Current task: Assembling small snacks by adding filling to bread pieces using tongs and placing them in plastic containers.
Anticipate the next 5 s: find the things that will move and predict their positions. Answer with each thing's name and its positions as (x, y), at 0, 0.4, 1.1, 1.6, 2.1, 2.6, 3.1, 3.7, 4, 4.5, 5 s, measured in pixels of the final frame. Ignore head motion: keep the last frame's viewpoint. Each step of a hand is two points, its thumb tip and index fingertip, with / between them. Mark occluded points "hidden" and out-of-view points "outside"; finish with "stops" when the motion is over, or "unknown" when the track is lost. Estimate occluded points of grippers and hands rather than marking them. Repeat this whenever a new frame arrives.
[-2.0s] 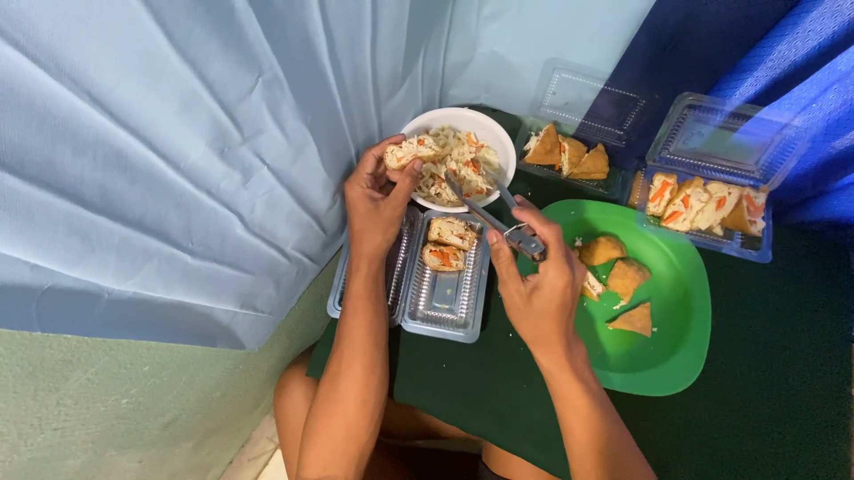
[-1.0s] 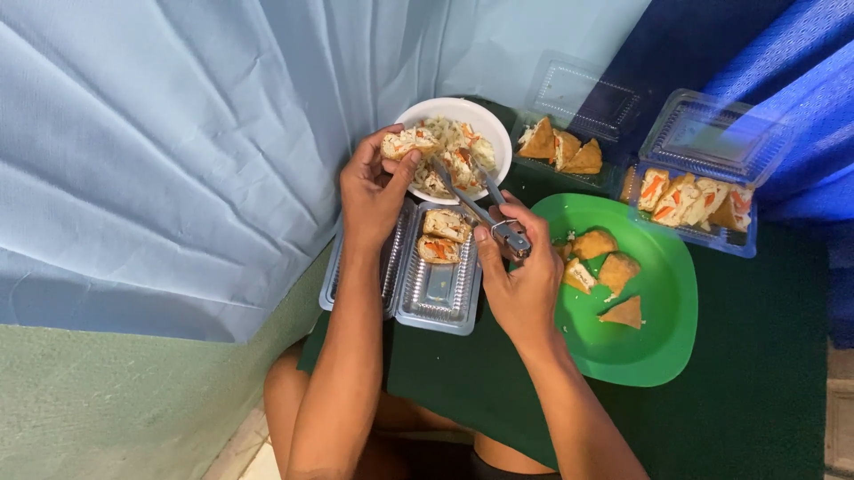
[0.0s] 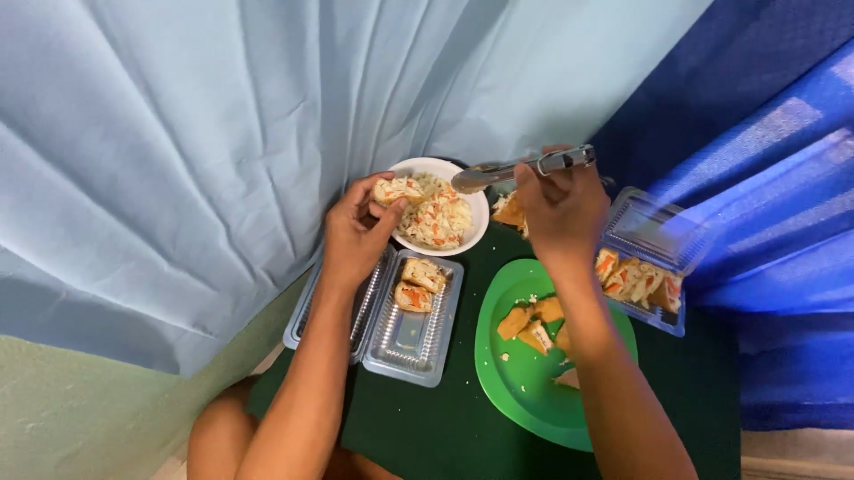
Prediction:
metal tongs: (523, 168) (514, 168) (548, 160) (542, 166) (513, 190) (531, 185) (532, 187) (519, 181) (501, 172) (503, 170) (513, 161)
right hand: (514, 170)/(541, 154) (511, 168)/(535, 151) (566, 157)/(584, 144) (552, 163)/(575, 146) (509, 200)/(525, 173) (532, 187)/(553, 164) (538, 187)/(561, 171) (520, 172)/(547, 158) (503, 165)/(531, 156) (506, 165)/(531, 151) (519, 154)/(542, 137)

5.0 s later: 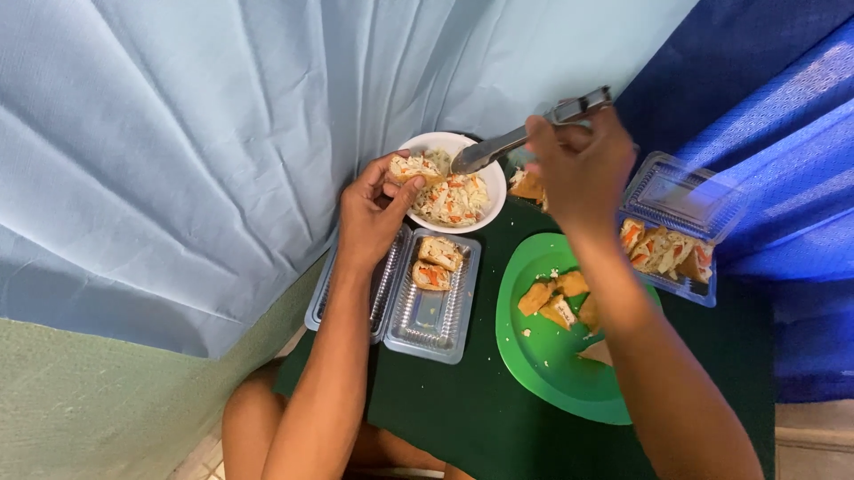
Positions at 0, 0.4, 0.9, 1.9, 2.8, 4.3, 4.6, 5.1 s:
metal tongs: (530, 132) (548, 112) (558, 113) (523, 154) (560, 120) (503, 182) (526, 178) (559, 176)
stuffed fried bread piece: (415, 169) (431, 179) (427, 176) (418, 170) (420, 169) (415, 182) (418, 180) (416, 172)
left hand: (422, 183)/(409, 156) (432, 198)/(427, 167) (429, 196)/(424, 160) (421, 183)/(408, 158) (424, 187)/(415, 158) (430, 198)/(422, 167) (426, 193)/(417, 164) (418, 185)/(408, 159)
right hand: (536, 124)/(561, 105) (551, 118)/(583, 71) (574, 109)/(608, 73) (523, 153)/(537, 131) (575, 124)/(600, 90) (543, 166)/(536, 182) (570, 166)/(565, 180) (568, 177)/(599, 162)

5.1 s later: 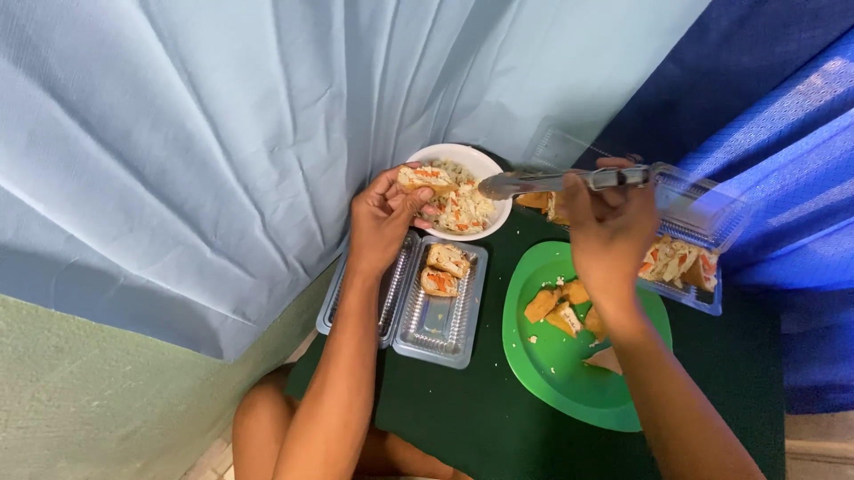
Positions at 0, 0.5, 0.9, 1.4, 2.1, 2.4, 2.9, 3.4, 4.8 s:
metal tongs: (563, 181) (546, 179) (581, 158) (572, 161) (540, 158) (561, 153) (555, 147) (537, 142) (545, 156)
right hand: (572, 182)/(601, 167) (547, 176)/(571, 163) (614, 157)/(635, 143) (580, 161)/(612, 143) (543, 154)/(565, 144) (573, 144)/(596, 137) (575, 139)/(595, 131) (546, 144)/(580, 115) (557, 149)/(580, 141)

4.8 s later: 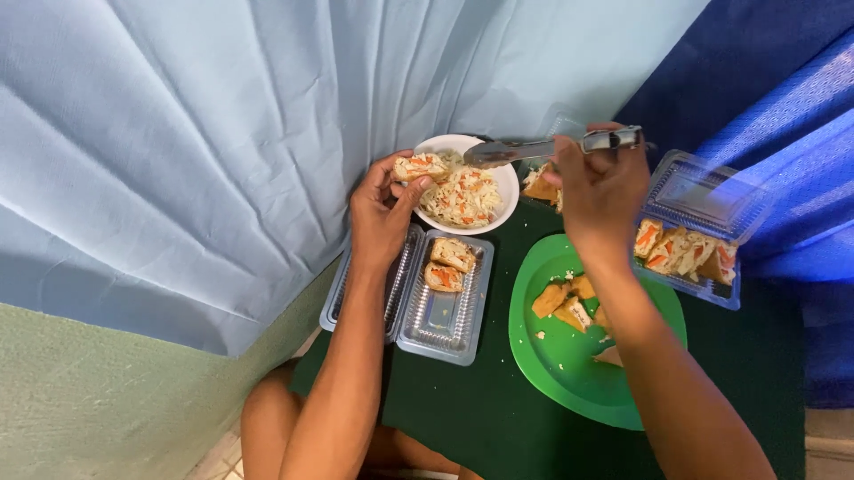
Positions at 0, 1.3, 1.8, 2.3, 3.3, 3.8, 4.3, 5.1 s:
metal tongs: (551, 147) (530, 151) (526, 158) (520, 170) (539, 185) (589, 149) (574, 146) (569, 181)
left hand: (429, 179)/(412, 156) (432, 186)/(413, 161) (439, 192)/(421, 162) (441, 193)/(425, 162) (429, 180)/(410, 155) (432, 191)/(421, 161) (437, 197)/(430, 163) (434, 187)/(416, 162)
right hand: (564, 140)/(589, 130) (574, 143)/(581, 147) (571, 146)/(579, 153) (559, 160)/(566, 172) (554, 174)/(576, 168) (621, 142)/(645, 129) (613, 139)/(632, 125) (608, 170)/(623, 168)

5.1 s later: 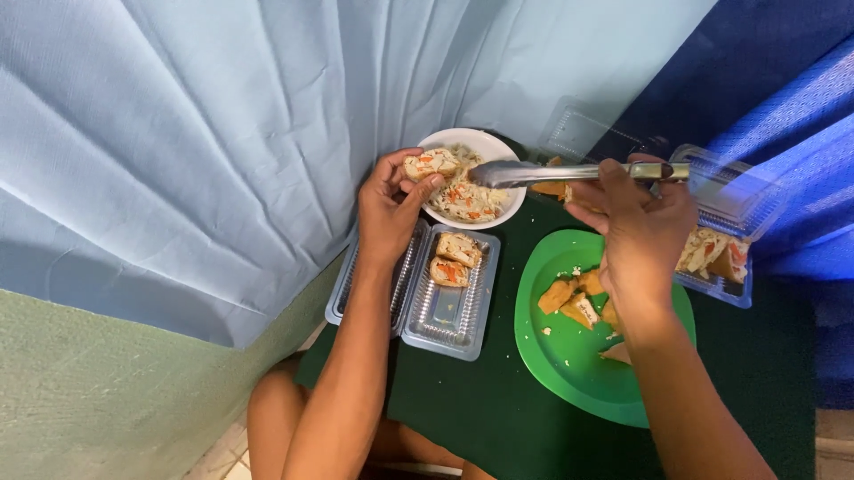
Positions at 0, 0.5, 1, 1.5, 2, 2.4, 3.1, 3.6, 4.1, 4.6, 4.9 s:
metal tongs: (578, 173) (554, 159) (550, 158) (541, 183) (564, 189) (565, 212) (569, 227) (574, 218) (561, 210) (585, 201) (582, 199)
stuffed fried bread piece: (431, 164) (439, 175) (444, 175) (431, 164) (435, 163) (434, 163) (434, 165) (440, 171) (454, 180) stops
left hand: (440, 180)/(422, 154) (452, 189)/(439, 155) (453, 191)/(440, 156) (440, 175)/(422, 146) (443, 177)/(424, 148) (443, 174)/(424, 147) (443, 176)/(426, 149) (446, 187)/(433, 153) (468, 196)/(459, 159) (461, 196)/(452, 159) (460, 193)/(451, 158)
right hand: (618, 162)/(633, 161) (596, 151)/(615, 143) (598, 151)/(608, 151) (525, 181)/(565, 163) (566, 192)/(602, 182) (567, 218)/(606, 217) (585, 231)/(616, 233) (621, 234)/(629, 240) (609, 229)/(621, 226) (629, 214)/(650, 215) (635, 202)/(641, 206)

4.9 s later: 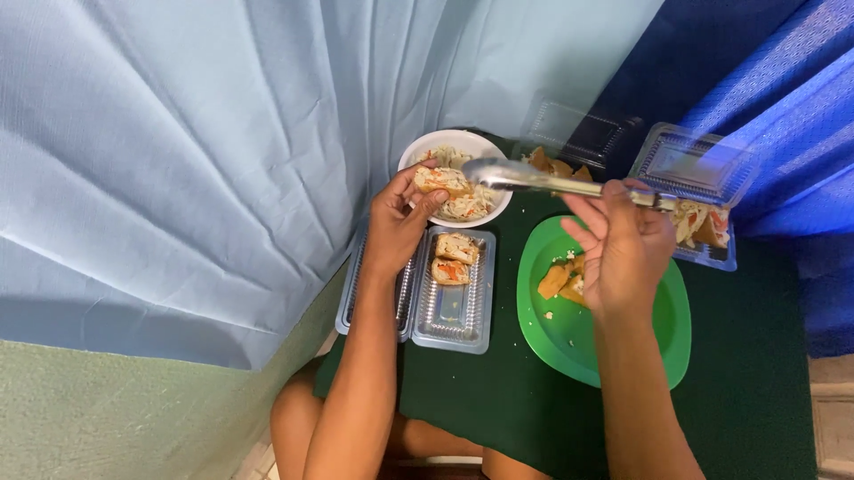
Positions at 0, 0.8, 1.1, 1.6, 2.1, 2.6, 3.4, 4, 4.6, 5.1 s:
metal tongs: (567, 185) (524, 170) (516, 173) (516, 174) (534, 163) (558, 163) (559, 156) (552, 156) (584, 125) (551, 136)
stuffed fried bread piece: (442, 180) (439, 182) (431, 182) (429, 184) (435, 180) (417, 167) (417, 168) (417, 169) (423, 171) (426, 175)
left hand: (452, 193)/(439, 160) (450, 194)/(435, 161) (442, 193)/(430, 160) (444, 196)/(430, 163) (440, 194)/(427, 162) (423, 178)/(405, 154) (424, 179)/(405, 157) (426, 179)/(406, 157) (429, 187)/(418, 162) (431, 191)/(424, 169)
right hand: (615, 182)/(622, 186) (570, 158)/(567, 173) (554, 156)/(554, 169) (553, 161)/(553, 170) (581, 155)/(580, 168) (564, 154)/(601, 143) (572, 149)/(600, 133) (557, 149)/(585, 135) (630, 116)/(651, 100) (593, 121)/(611, 104)

